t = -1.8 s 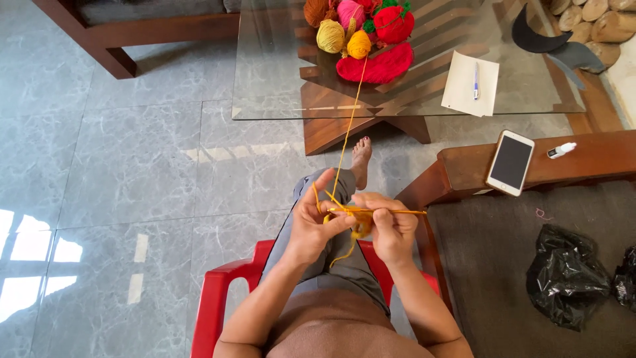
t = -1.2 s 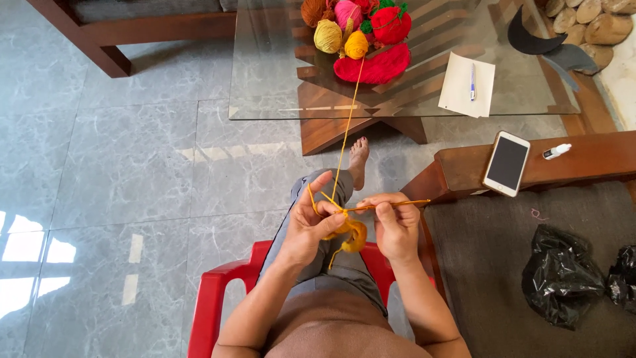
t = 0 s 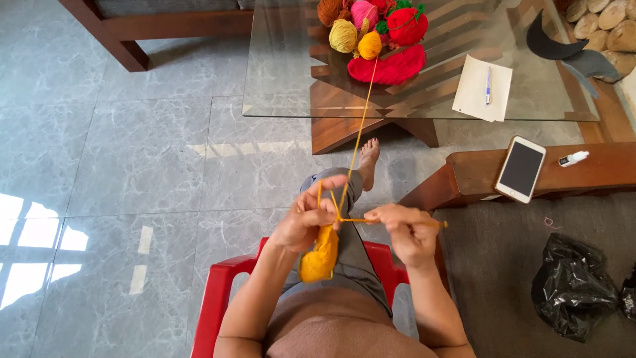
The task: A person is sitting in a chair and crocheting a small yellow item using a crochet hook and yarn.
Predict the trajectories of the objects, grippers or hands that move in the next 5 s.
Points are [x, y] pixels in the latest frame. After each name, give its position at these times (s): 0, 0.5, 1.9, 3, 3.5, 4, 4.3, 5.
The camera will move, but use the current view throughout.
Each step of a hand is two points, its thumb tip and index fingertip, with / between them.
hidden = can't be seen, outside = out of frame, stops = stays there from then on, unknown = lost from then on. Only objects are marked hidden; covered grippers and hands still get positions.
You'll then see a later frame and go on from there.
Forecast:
yellow crocheted piece: [320, 256] [357, 231] [486, 325] [462, 308] [451, 290] [390, 253] [393, 254] [402, 276]
orange crochet hook: [393, 222] [380, 210] [607, 323] [548, 294] [537, 260] [426, 202] [429, 204] [433, 236]
left hand: [334, 222]/[340, 174] [362, 219]/[321, 165] [313, 125]/[319, 131] [285, 160]/[291, 116] [334, 203]/[335, 160] [379, 235]/[394, 203] [327, 231]/[344, 209] [337, 232]/[354, 235]
right hand: [387, 221]/[379, 219] [377, 206]/[369, 204] [635, 333]/[616, 332] [575, 294]/[553, 295] [556, 263]/[533, 269] [432, 196]/[424, 198] [434, 201]/[423, 202] [437, 238]/[421, 242]

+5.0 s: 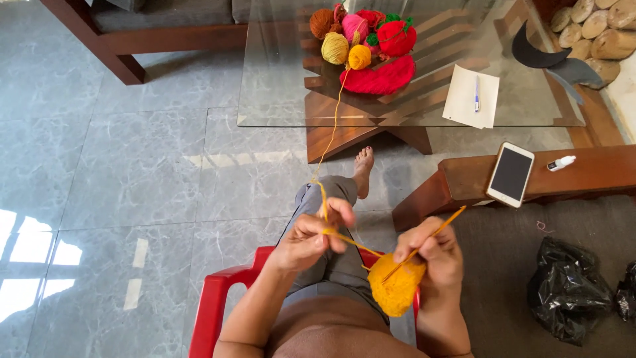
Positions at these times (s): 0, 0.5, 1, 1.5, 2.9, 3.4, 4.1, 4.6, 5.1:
yellow crocheted piece: [395, 283] [390, 287] [367, 239] [351, 251] [342, 256] [345, 245] [358, 255] [350, 259] [355, 244]
orange crochet hook: [424, 244] [418, 244] [398, 220] [400, 228] [375, 251] [389, 258] [397, 257] [390, 260] [372, 237]
left hand: [329, 240]/[347, 244] [372, 245]/[371, 234] [369, 253]/[346, 185] [355, 238]/[352, 200] [352, 230]/[343, 228] [337, 220]/[334, 227] [343, 233]/[314, 170] [324, 260]/[326, 188] [357, 242]/[319, 181]
right hand: [428, 245]/[413, 249] [416, 245]/[403, 246] [391, 214]/[387, 212] [402, 227]/[391, 223] [363, 248]/[367, 241] [379, 256]/[374, 250] [385, 257]/[382, 248] [377, 259]/[374, 252] [369, 240]/[365, 232]

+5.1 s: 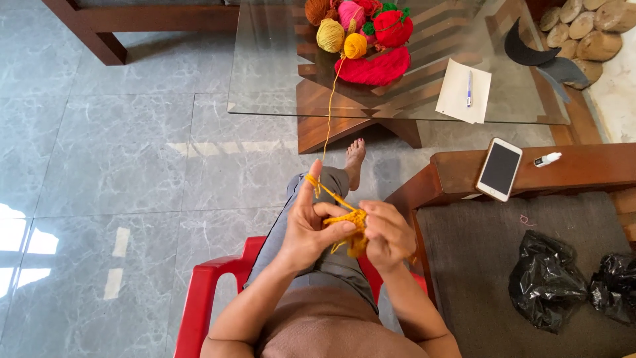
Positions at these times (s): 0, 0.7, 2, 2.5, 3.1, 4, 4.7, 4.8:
yellow crocheted piece: [353, 231] [324, 258] [336, 260] [346, 250] [322, 261] [312, 261] [308, 279] [307, 278]
orange crochet hook: [371, 224] [399, 220] [387, 226] [382, 230] [384, 239] [392, 240] [383, 254] [384, 250]
left hand: [355, 229]/[317, 167] [343, 232]/[333, 178] [347, 232]/[336, 208] [357, 227]/[310, 169] [340, 234]/[308, 162] [332, 232]/[323, 165] [321, 240]/[344, 188] [322, 241]/[343, 187]
right hand: [367, 227]/[363, 219] [402, 221]/[390, 221] [382, 226]/[371, 224] [371, 226]/[364, 219] [369, 238]/[365, 231] [382, 243]/[375, 235] [373, 257]/[366, 250] [374, 254]/[367, 248]

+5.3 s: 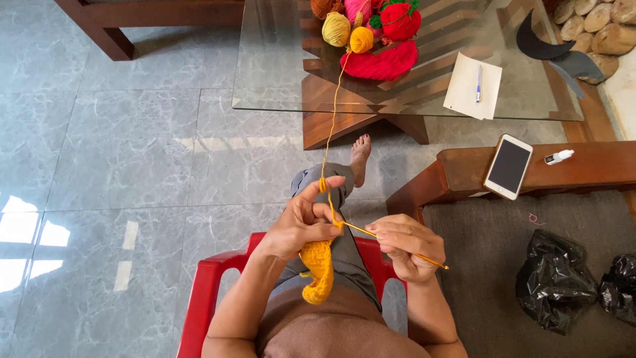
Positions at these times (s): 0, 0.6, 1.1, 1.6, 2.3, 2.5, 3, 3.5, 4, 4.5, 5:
yellow crocheted piece: [318, 266] [324, 264] [339, 248] [345, 236] [347, 235] [349, 232] [356, 255] [370, 242] [371, 228] [354, 229] [349, 236]
orange crochet hook: [394, 245] [399, 235] [395, 207] [396, 201] [384, 201] [371, 205] [366, 205] [401, 199] [407, 200] [394, 222] [397, 210]
left hand: [340, 236]/[340, 180] [342, 236]/[338, 176] [351, 222]/[324, 166] [349, 207]/[325, 168] [351, 208]/[343, 194] [354, 206]/[328, 169] [321, 192]/[291, 144] [343, 223]/[350, 204] [342, 258]/[332, 172] [352, 227]/[318, 165] [359, 231]/[337, 175]
right hand: [382, 248]/[378, 241] [393, 237]/[383, 232] [393, 206]/[384, 207] [399, 200]/[389, 199] [387, 198]/[377, 200] [370, 202]/[358, 201] [367, 197]/[357, 207] [415, 192]/[399, 195] [417, 198]/[400, 199] [379, 216]/[369, 209] [395, 210]/[378, 211]

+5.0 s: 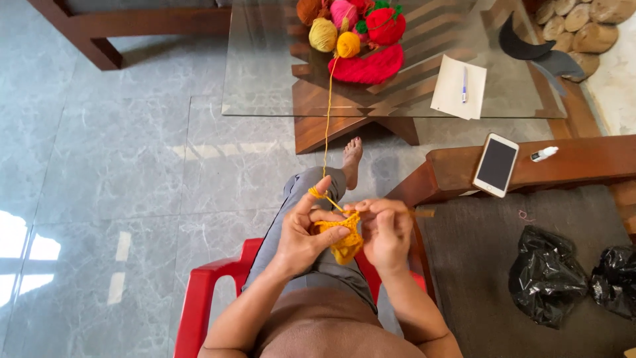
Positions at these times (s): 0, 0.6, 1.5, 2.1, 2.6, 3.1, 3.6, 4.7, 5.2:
yellow crocheted piece: [341, 239] [330, 245] [331, 242] [337, 227] [336, 239] [346, 244] [341, 242] [336, 244] [342, 249]
orange crochet hook: [388, 212] [386, 226] [380, 238] [373, 250] [390, 248] [374, 227] [365, 234] [388, 216] [367, 223]
left hand: [350, 234]/[327, 179] [336, 237]/[331, 194] [333, 232]/[334, 198] [345, 221]/[333, 191] [340, 229]/[334, 197] [354, 232]/[321, 172] [349, 234]/[300, 172] [313, 229]/[327, 199] [352, 240]/[307, 175]
right hand: [385, 211]/[369, 213] [374, 224]/[363, 226] [363, 234]/[356, 231] [359, 239]/[357, 228] [380, 247]/[372, 235] [370, 227]/[358, 222] [350, 233]/[349, 223] [391, 215]/[378, 219] [358, 226]/[351, 222]

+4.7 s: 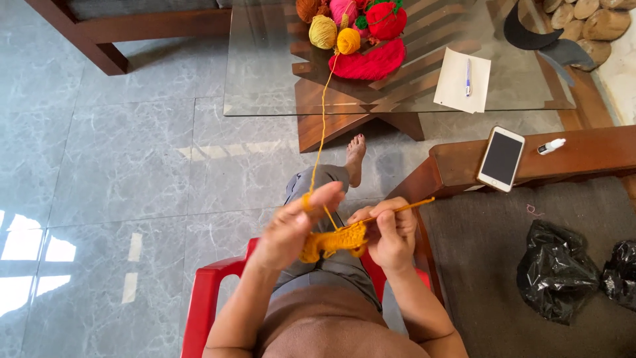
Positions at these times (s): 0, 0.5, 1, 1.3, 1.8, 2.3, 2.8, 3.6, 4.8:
yellow crocheted piece: [336, 242] [342, 247] [339, 256] [333, 265] [324, 264] [338, 258] [337, 259] [314, 278] [314, 285]
orange crochet hook: [388, 213] [366, 220] [374, 234] [371, 217] [398, 227] [376, 229] [372, 239] [377, 256] [382, 251]
left hand: [311, 227]/[325, 196] [352, 237]/[306, 173] [352, 237]/[310, 167] [351, 247]/[321, 169] [342, 246]/[323, 172] [349, 237]/[326, 174] [347, 231]/[322, 175] [321, 237]/[330, 187] [319, 236]/[337, 195]
right hand: [390, 212]/[378, 216] [357, 223]/[351, 219] [357, 230]/[356, 219] [370, 217]/[359, 217] [394, 226]/[380, 224] [371, 227]/[361, 223] [350, 236]/[347, 224] [365, 258]/[360, 246] [371, 252]/[364, 241]

